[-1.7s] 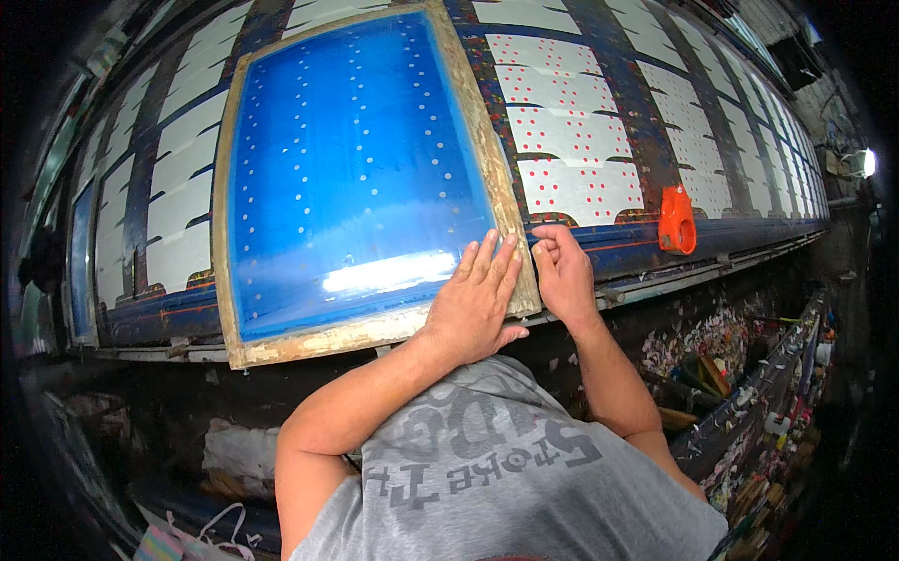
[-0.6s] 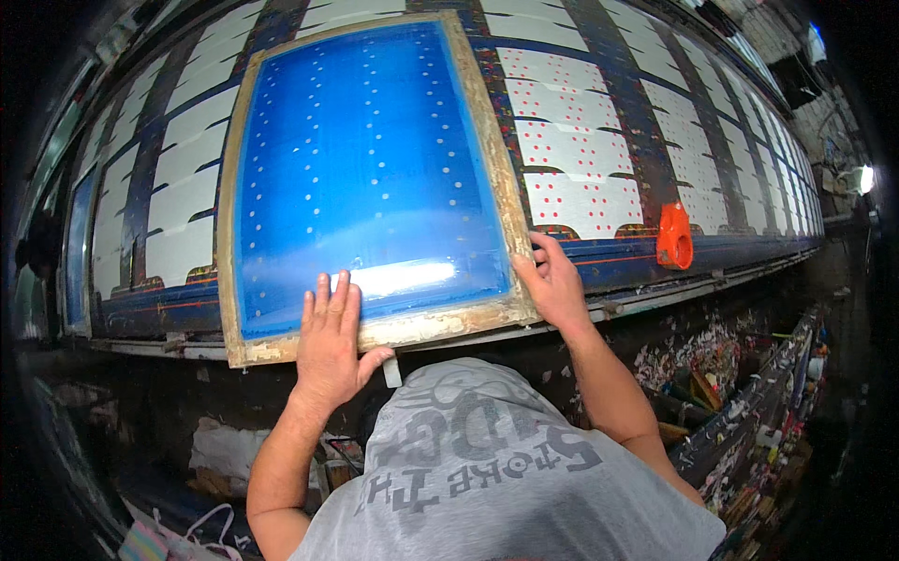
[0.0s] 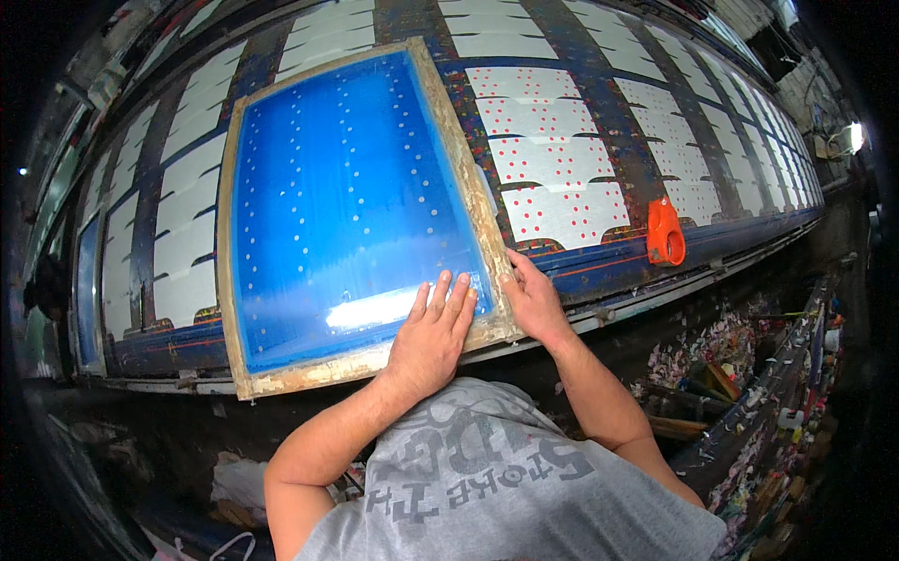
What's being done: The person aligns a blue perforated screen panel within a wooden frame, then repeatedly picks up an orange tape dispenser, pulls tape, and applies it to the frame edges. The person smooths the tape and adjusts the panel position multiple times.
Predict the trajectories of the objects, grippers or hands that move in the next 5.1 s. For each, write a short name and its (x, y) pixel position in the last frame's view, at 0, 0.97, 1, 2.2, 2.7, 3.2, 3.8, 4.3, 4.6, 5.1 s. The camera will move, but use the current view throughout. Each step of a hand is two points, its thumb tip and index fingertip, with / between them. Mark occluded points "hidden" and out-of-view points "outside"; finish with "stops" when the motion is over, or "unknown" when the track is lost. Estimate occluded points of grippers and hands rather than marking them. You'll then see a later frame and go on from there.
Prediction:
blue printing screen with wooden frame: (344, 208) (340, 193) (340, 191) (287, 89) (289, 76) (314, 181) (337, 222) stops
left hand: (455, 339)/(469, 290) (223, 265)/(229, 279) (222, 262)/(231, 276) (147, 281)/(185, 230) (172, 250)/(206, 195) (326, 337)/(336, 323) (362, 357)/(375, 356) (365, 373)/(380, 382) (366, 388)/(372, 380) (451, 368)/(448, 341)
right hand: (504, 278)/(504, 255) (513, 280)/(506, 262) (513, 279)/(507, 260) (662, 84)/(619, 62) (448, 276)/(459, 220) (537, 294)/(518, 251) (537, 300)/(519, 258) (593, 257)/(601, 241) (649, 255)/(666, 248) (672, 250)/(672, 239)

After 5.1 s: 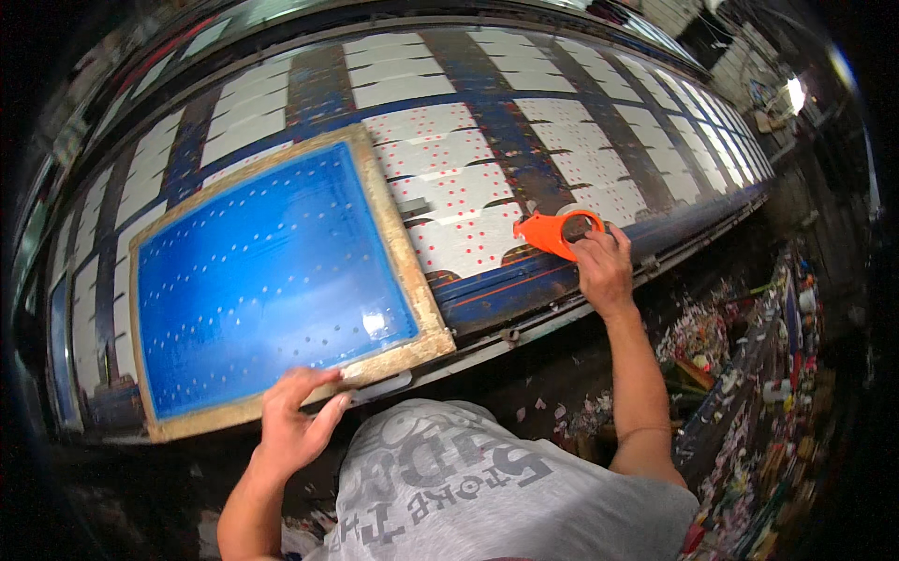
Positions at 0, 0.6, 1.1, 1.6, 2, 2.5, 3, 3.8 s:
orange tape dispenser: (558, 233) (459, 340) (369, 422) (279, 449) (256, 451) (340, 396) (480, 314) (591, 211)
strip of clear tape: hidden hidden hidden hidden hidden (224, 411) (272, 384) (339, 372)
left hand: (343, 400)/(335, 376) (396, 370)/(393, 357) (316, 414)/(311, 401) (245, 435)/(240, 433) (231, 436)/(227, 438) (162, 412)/(165, 414) (150, 408)/(152, 410) (173, 467)/(171, 466)
right hand: (579, 257)/(575, 246) (512, 336)/(497, 329) (427, 425)/(413, 415) (333, 470)/(320, 453) (299, 491)/(294, 458) (376, 432)/(385, 398) (501, 343)/(519, 313) (584, 226)/(604, 229)

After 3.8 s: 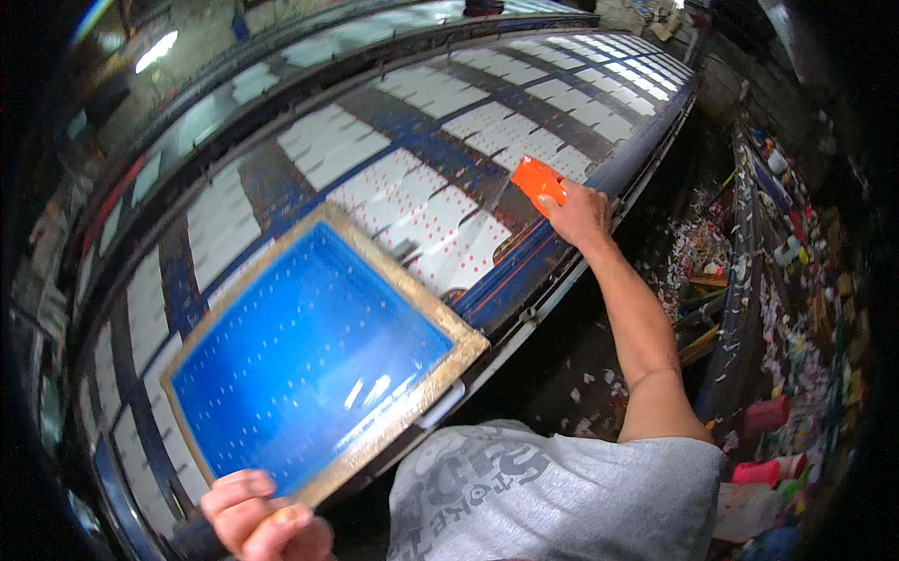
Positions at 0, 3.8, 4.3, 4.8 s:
orange tape dispenser: (542, 185) (549, 213) stops
strip of clear tape: (405, 386) (241, 537) (336, 464) (338, 449)
right hand: (542, 200)/(560, 194) (389, 395)/(386, 392) (472, 325)/(475, 325) (483, 327)/(484, 327)

